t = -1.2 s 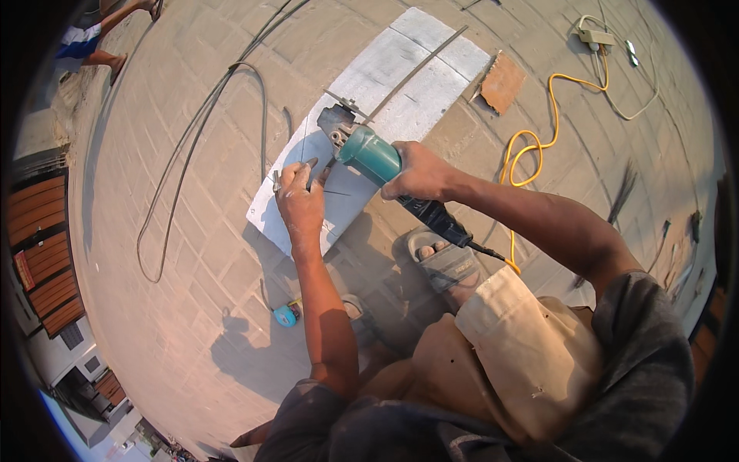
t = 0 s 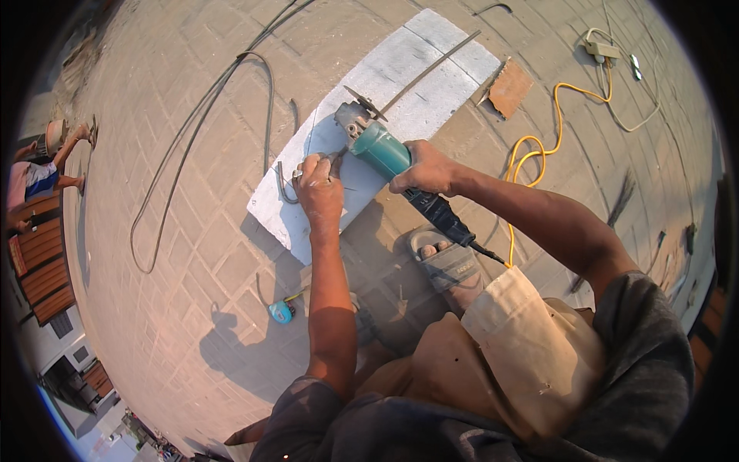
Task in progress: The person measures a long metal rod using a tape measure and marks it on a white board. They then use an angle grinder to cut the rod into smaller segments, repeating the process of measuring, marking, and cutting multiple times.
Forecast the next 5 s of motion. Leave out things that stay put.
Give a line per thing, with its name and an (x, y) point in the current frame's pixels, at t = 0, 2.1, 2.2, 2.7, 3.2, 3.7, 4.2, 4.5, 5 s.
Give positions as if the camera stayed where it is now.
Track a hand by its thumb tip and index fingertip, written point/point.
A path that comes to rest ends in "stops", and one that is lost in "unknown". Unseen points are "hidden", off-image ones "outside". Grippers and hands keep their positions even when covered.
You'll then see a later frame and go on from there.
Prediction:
teal angle grinder: (387, 156) (387, 151) (387, 151) (386, 151) (387, 154) (388, 156) (360, 128) (341, 144) (337, 157)
brown hooked metal rod: (387, 107) (390, 106) (389, 105) (388, 106) (387, 106) (385, 108) (374, 118) stops
left hand: (326, 171)/(330, 163) (332, 162)/(329, 159) (332, 162)/(329, 159) (333, 162)/(329, 159) (331, 161)/(328, 159) (333, 162)/(328, 159) (341, 140)/(339, 141) (331, 119)/(348, 110) (315, 136)/(333, 125)
right hand: (393, 186)/(395, 170) (392, 183)/(394, 174) (392, 183)/(394, 174) (392, 184)/(394, 170) (394, 187)/(396, 172) (397, 189)/(398, 174) (364, 161)/(371, 143) (370, 162)/(348, 139) (396, 185)/(379, 195)

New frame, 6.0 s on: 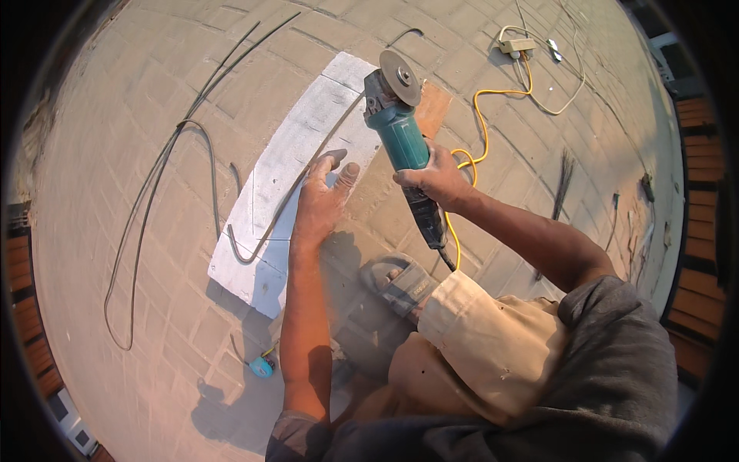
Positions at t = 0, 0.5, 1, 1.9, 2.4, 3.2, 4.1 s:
teal angle grinder: (406, 148) (450, 124) (443, 122) (443, 123) (436, 139) stops
brown hooked metal rod: (306, 167) (313, 161) (313, 161) (295, 167) (276, 168) (211, 229) (173, 240)
left hand: (361, 168)/(338, 159) (260, 244)/(247, 228) (267, 246)/(258, 239) (252, 230)/(244, 238) (238, 223)/(229, 231) (187, 303)/(186, 301) (156, 324)/(156, 316)
right hand: (397, 176)/(402, 154) (436, 137)/(448, 143) (426, 136)/(445, 142) (431, 127)/(447, 139) (367, 99)/(361, 73) (272, 116)/(298, 94) (237, 125)/(268, 95)

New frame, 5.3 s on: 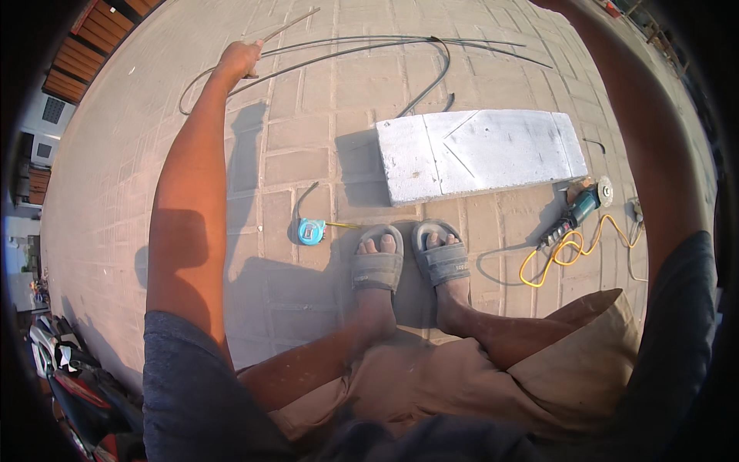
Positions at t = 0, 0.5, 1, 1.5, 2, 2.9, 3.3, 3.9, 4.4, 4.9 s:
brown hooked metal rod: (271, 35) (281, 110) (290, 123) (299, 134) (373, 102) stops
straight brown metal rod piece: hidden (411, 24) (416, 124) (409, 62) (565, 41) (589, 160) (508, 178) stops
dark J-curved metal rod: (436, 81) (436, 81) (444, 85) (438, 56) (507, 57) (471, 176) (479, 175) (472, 179) stops
left hand: (263, 41)/(256, 59) (263, 108)/(254, 107) (284, 67)/(278, 72) (286, 144)/(278, 136) (354, 84)/(348, 75) (454, 172)/(455, 165) (427, 158)/(431, 145) (442, 170)/(447, 156) (439, 174)/(440, 165) (442, 174)/(444, 165)
right hand: outside outside/(429, 2) (427, 110)/(419, 104) (432, 53)/(431, 52) (556, 32)/(550, 30) (580, 173)/(576, 172) (547, 172)/(539, 162) (530, 171)/(528, 164) stops

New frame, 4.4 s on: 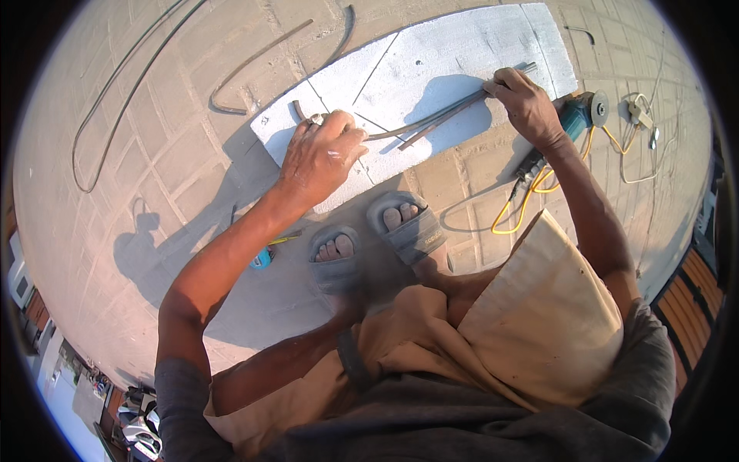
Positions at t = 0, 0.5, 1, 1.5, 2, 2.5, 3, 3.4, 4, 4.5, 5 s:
straight brown metal rod piece: (462, 107) (454, 106) (463, 105) (466, 103) (484, 18) hidden hidden hidden (392, 10) stops
left hand: (361, 153)/(359, 138) (366, 148)/(365, 135) (377, 145)/(375, 134) (388, 140)/(381, 132) (387, 141)/(380, 137) (388, 137)/(379, 132) (387, 137)/(375, 137) (387, 137)/(377, 134) (381, 137)/(372, 134) (377, 135)/(374, 133) (371, 143)/(363, 139)
right hand: (498, 97)/(487, 85) (495, 102)/(488, 88) (504, 96)/(492, 84) (504, 94)/(493, 84) (515, 21)/(507, 11) (425, 9)/(421, 1) (430, 161)/(432, 158) (430, 162)/(436, 158) (401, 132)/(403, 124) (410, 146)/(401, 134) (543, 123)/(559, 123)

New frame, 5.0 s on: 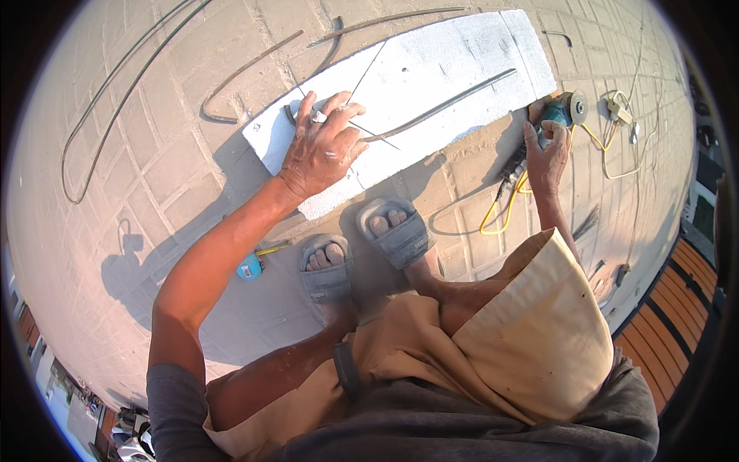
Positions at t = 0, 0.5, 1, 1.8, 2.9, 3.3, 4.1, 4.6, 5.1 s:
teal angle grinder: (548, 127) (553, 121) (564, 131) (531, 94) (528, 125) (461, 132) (452, 125) stops
dark J-curved metal rod: (398, 128) (439, 96) (447, 83) (441, 84) (441, 84) (443, 82) (448, 82) stops
left hand: (361, 148)/(353, 144) (401, 108)/(396, 105) (420, 97)/(414, 83) (487, 148)/(468, 88) (358, 85)/(314, 69) (347, 45)/(327, 56) stops
right hand: (526, 125)/(543, 124) (527, 124)/(532, 135) (536, 124)/(540, 121) (503, 71)/(494, 67) (506, 149)/(490, 115) (428, 155)/(423, 127) (424, 150)/(419, 126) (426, 152)/(419, 130) (430, 152)/(422, 136)

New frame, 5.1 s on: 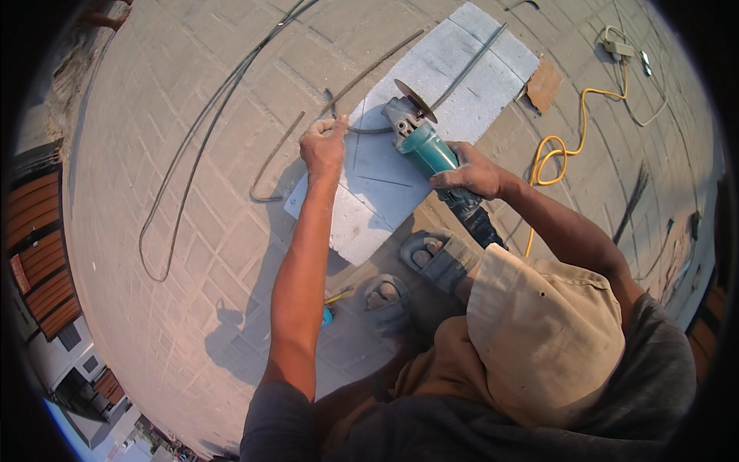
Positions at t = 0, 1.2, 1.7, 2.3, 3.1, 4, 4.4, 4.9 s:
teal angle grinder: (433, 154) (429, 151) (431, 152) (430, 150) (429, 149) (454, 125) (588, 114) (611, 146)
left hand: (344, 116)/(337, 126) (344, 117)/(338, 126) (345, 115)/(337, 126) (344, 115)/(336, 124) (342, 115)/(336, 124) (335, 126)/(345, 101) (432, 21)/(462, 28) (457, 36)/(472, 41)
right hand: (435, 181)/(431, 168) (433, 178)/(430, 168) (435, 181)/(432, 163) (434, 180)/(431, 161) (434, 177)/(431, 160) (453, 152)/(444, 130) (590, 118)/(569, 108) (608, 157)/(591, 150)

